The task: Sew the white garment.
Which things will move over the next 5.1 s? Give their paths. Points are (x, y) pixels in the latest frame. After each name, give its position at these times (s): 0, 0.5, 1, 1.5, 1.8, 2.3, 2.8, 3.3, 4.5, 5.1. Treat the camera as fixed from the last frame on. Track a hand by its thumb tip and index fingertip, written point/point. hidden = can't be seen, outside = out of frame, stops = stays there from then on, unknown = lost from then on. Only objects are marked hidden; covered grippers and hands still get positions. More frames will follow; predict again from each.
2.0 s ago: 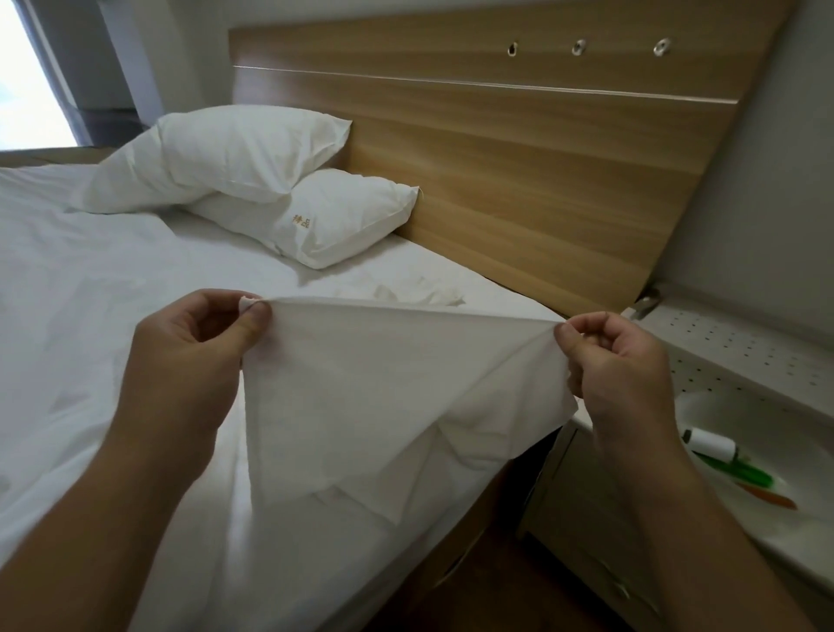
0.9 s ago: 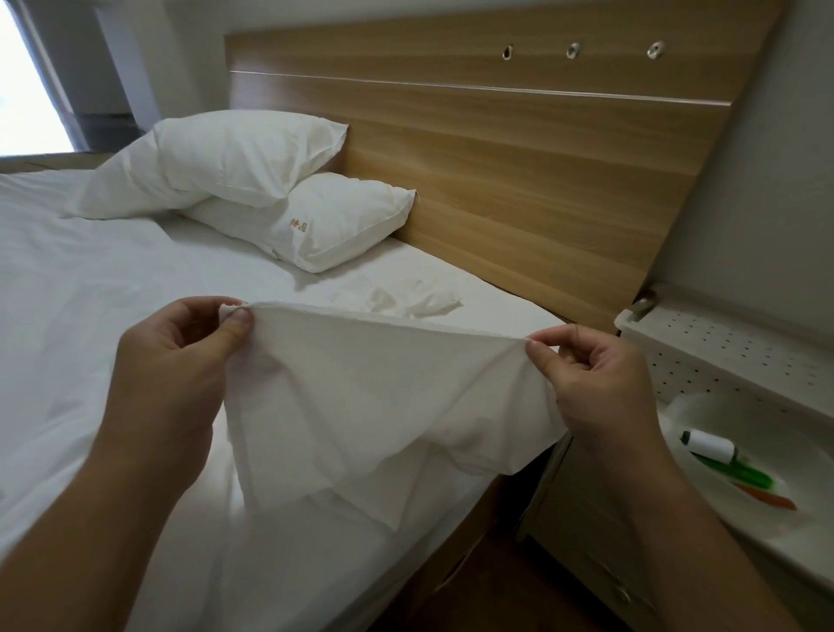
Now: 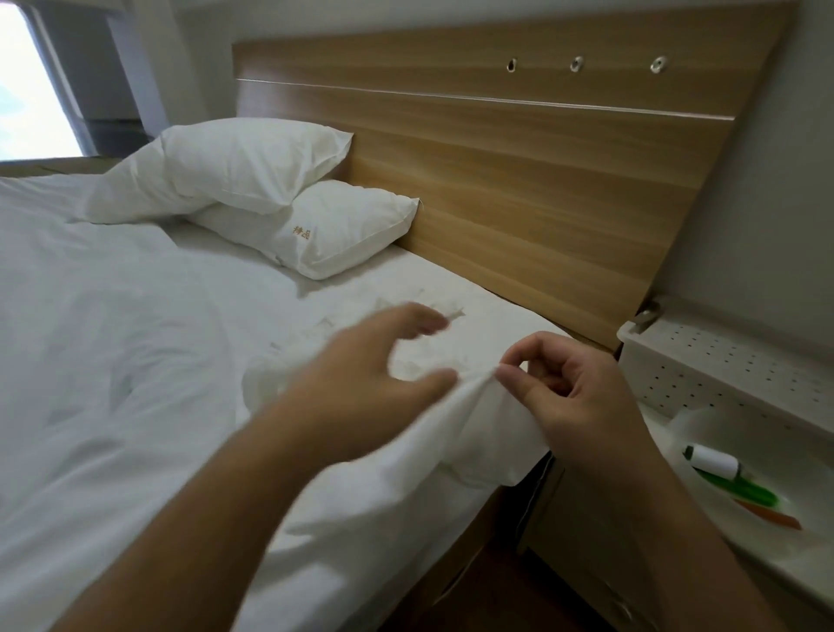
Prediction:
white garment: (424, 443) (467, 445) (462, 454) (461, 436) (458, 433) (456, 430) (458, 426) (456, 424) (456, 433) (451, 426)
left hand: (453, 366)/(450, 323) (497, 398)/(494, 374) (500, 404)/(490, 412) (477, 394)/(466, 402) (474, 390)/(468, 390) (469, 397)/(462, 393) (472, 385)/(471, 391) (463, 374)/(466, 398) (466, 396)/(460, 394) (455, 377)/(448, 392)
right hand: (498, 371)/(502, 375) (505, 384)/(505, 384) (510, 400)/(511, 398) (515, 392)/(518, 393) (514, 390)/(522, 383) (506, 388)/(504, 376) (500, 388)/(503, 380) (491, 387)/(499, 385) (523, 378)/(524, 384) (526, 375)/(527, 383)

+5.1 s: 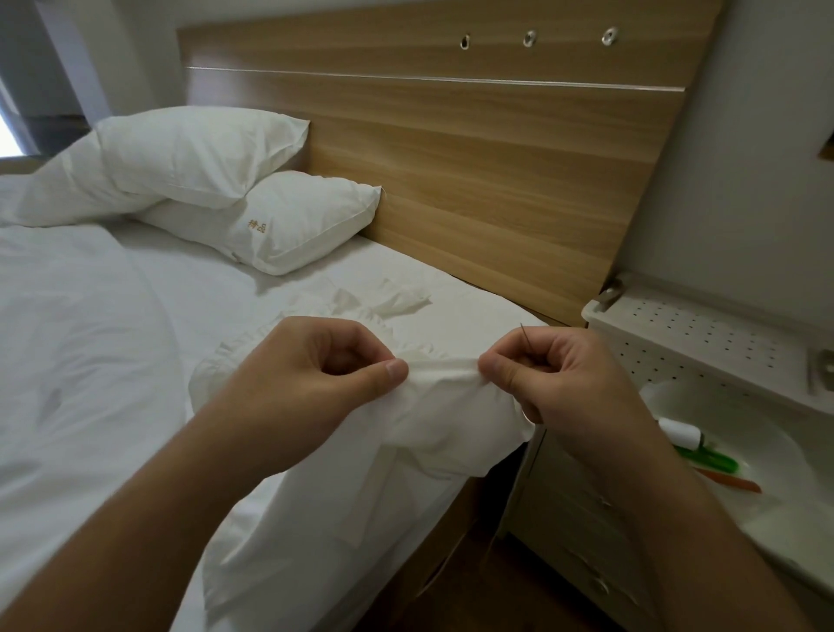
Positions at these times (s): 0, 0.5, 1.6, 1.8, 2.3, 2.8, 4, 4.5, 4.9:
white garment: (401, 420) (358, 358) (419, 433) stops
sewing needle with white thread: (526, 339) hidden (479, 357) (458, 382) (457, 388) (458, 391) (479, 386) (470, 381) (442, 382)
left hand: (402, 367)/(396, 383) (461, 422)/(444, 441) (434, 397)/(452, 405) (437, 406)/(449, 402) (427, 389)/(438, 410) (429, 380)/(436, 405) (424, 382)/(433, 401) (421, 383)/(426, 403) (420, 383)/(435, 395)
right hand: (480, 360)/(481, 368) (454, 395)/(453, 408) (487, 363)/(499, 380) (466, 377)/(479, 398) (467, 382)/(468, 399) (464, 382)/(472, 398) (440, 382)/(467, 397) (441, 381)/(442, 391) (447, 383)/(445, 392)

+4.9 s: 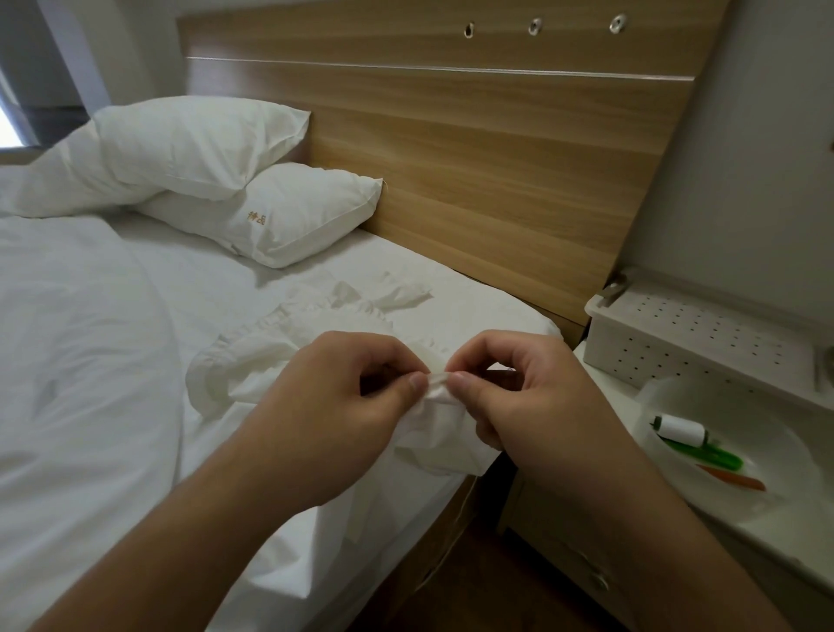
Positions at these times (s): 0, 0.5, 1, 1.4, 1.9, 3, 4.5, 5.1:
sewing needle with white thread: (443, 375) (448, 379) (447, 383) (444, 380) hidden (441, 372) hidden (461, 365)
left hand: (420, 376)/(436, 389) (418, 380)/(427, 401) (421, 381)/(422, 405) (427, 374)/(434, 397) (429, 367)/(439, 392) (416, 363)/(426, 391) (420, 366)/(430, 391) (423, 379)/(430, 402)
right hand: (448, 376)/(446, 386) (454, 383)/(446, 394) (446, 390)/(440, 398) (440, 386)/(436, 389) (442, 381)/(441, 351) (451, 378)/(454, 369) (423, 374)/(418, 360) (488, 320)/(474, 326)

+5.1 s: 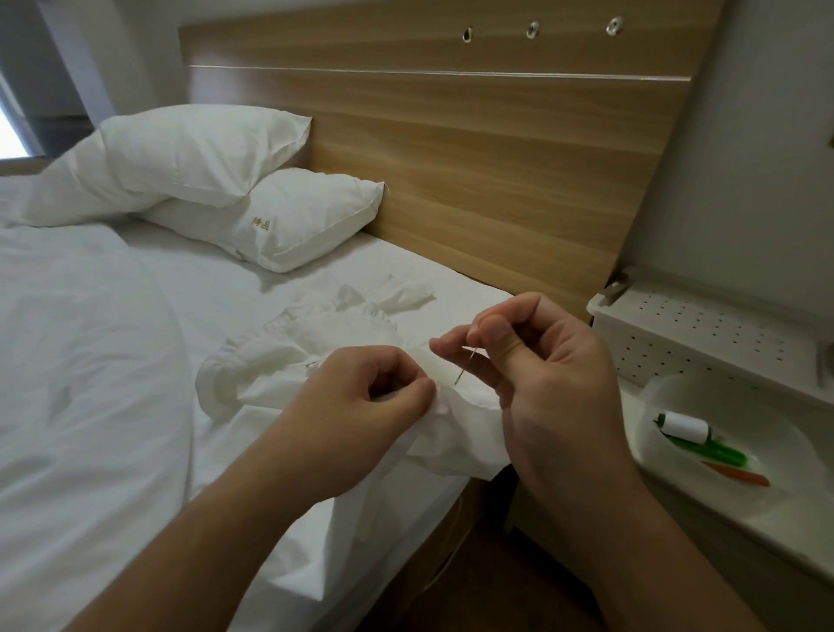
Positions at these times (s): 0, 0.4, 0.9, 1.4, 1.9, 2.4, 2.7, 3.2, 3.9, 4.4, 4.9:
white garment: (427, 433) (421, 426) (426, 434) (426, 431) (424, 432) (424, 435) (421, 432) (422, 435) (420, 431) (423, 432) (412, 422)
sewing needle with white thread: (465, 365) (525, 342) hidden hidden hidden hidden hidden hidden hidden hidden hidden
left hand: (428, 379)/(435, 402) (413, 372)/(420, 396) (443, 376)/(458, 364) (437, 380)/(437, 397) (436, 384)/(437, 400) (435, 382)/(437, 398) (431, 380)/(431, 397) (430, 382)/(432, 395) (426, 379)/(429, 395) (431, 380)/(447, 390) (408, 373)/(431, 364)
right hand: (491, 321)/(477, 327) (504, 310)/(498, 319) (457, 365)/(468, 372) (527, 356)/(510, 318) (506, 339)/(509, 349) (455, 377)/(460, 388) (521, 345)/(510, 302) (472, 367)/(476, 379) (544, 331)/(534, 335) (438, 391)/(438, 389) (454, 401)/(456, 428)

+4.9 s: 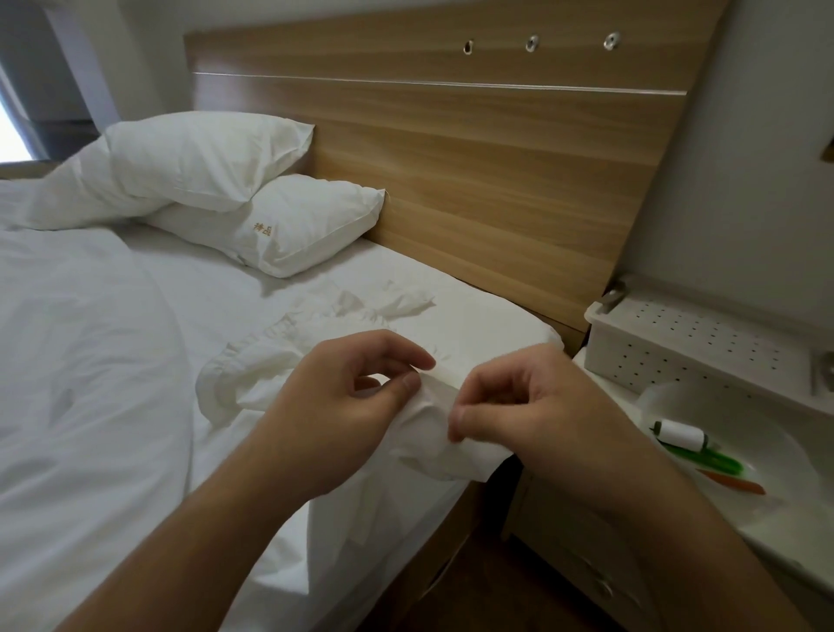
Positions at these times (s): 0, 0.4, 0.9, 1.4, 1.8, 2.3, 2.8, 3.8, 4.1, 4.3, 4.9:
white garment: (410, 427) (417, 431) (414, 429) (407, 425) (408, 426) (408, 428) (411, 430) (421, 441) stops
left hand: (407, 379)/(431, 370) (417, 383)/(437, 365) (418, 382)/(428, 399) (412, 375)/(430, 384) (412, 375)/(429, 385) (413, 376)/(429, 389) (414, 380)/(431, 393) (424, 388)/(432, 404) (420, 387)/(429, 403) (418, 384)/(426, 402) (427, 391)/(432, 406)
right hand: (452, 407)/(454, 434) (441, 379)/(430, 384) (456, 377)/(454, 385) (463, 366)/(450, 374) (445, 377)/(454, 391) (442, 380)/(455, 393) (440, 380)/(448, 391) (440, 388)/(451, 401) (440, 386)/(447, 401) (443, 389)/(447, 404) (447, 398)/(446, 411)

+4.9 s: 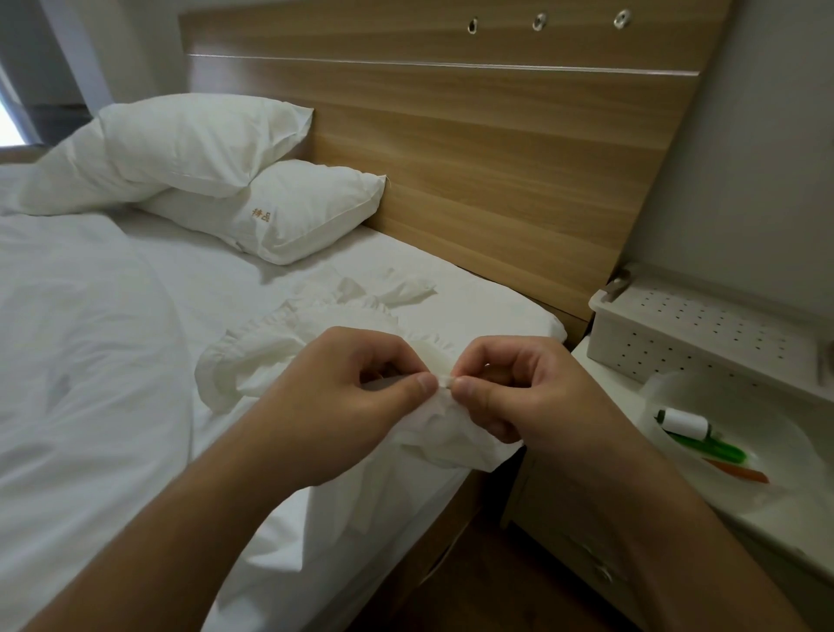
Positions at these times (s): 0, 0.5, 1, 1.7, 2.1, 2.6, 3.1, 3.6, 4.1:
sewing needle with white thread: hidden hidden hidden (450, 370) (427, 372) (461, 358) (498, 343) (538, 326) (491, 374)
left hand: (432, 376)/(437, 392) (447, 374)/(439, 394) (444, 376)/(443, 396) (425, 367)/(432, 389) (431, 367)/(440, 390) (431, 366)/(432, 393) (433, 375)/(434, 397) (409, 367)/(415, 392) (411, 369)/(418, 394)
right hand: (452, 384)/(451, 397) (447, 384)/(450, 405) (447, 385)/(445, 372) (473, 382)/(466, 362) (454, 374)/(449, 355) (434, 381)/(424, 350) (442, 377)/(433, 375) (546, 290)/(533, 296) (444, 389)/(456, 385)

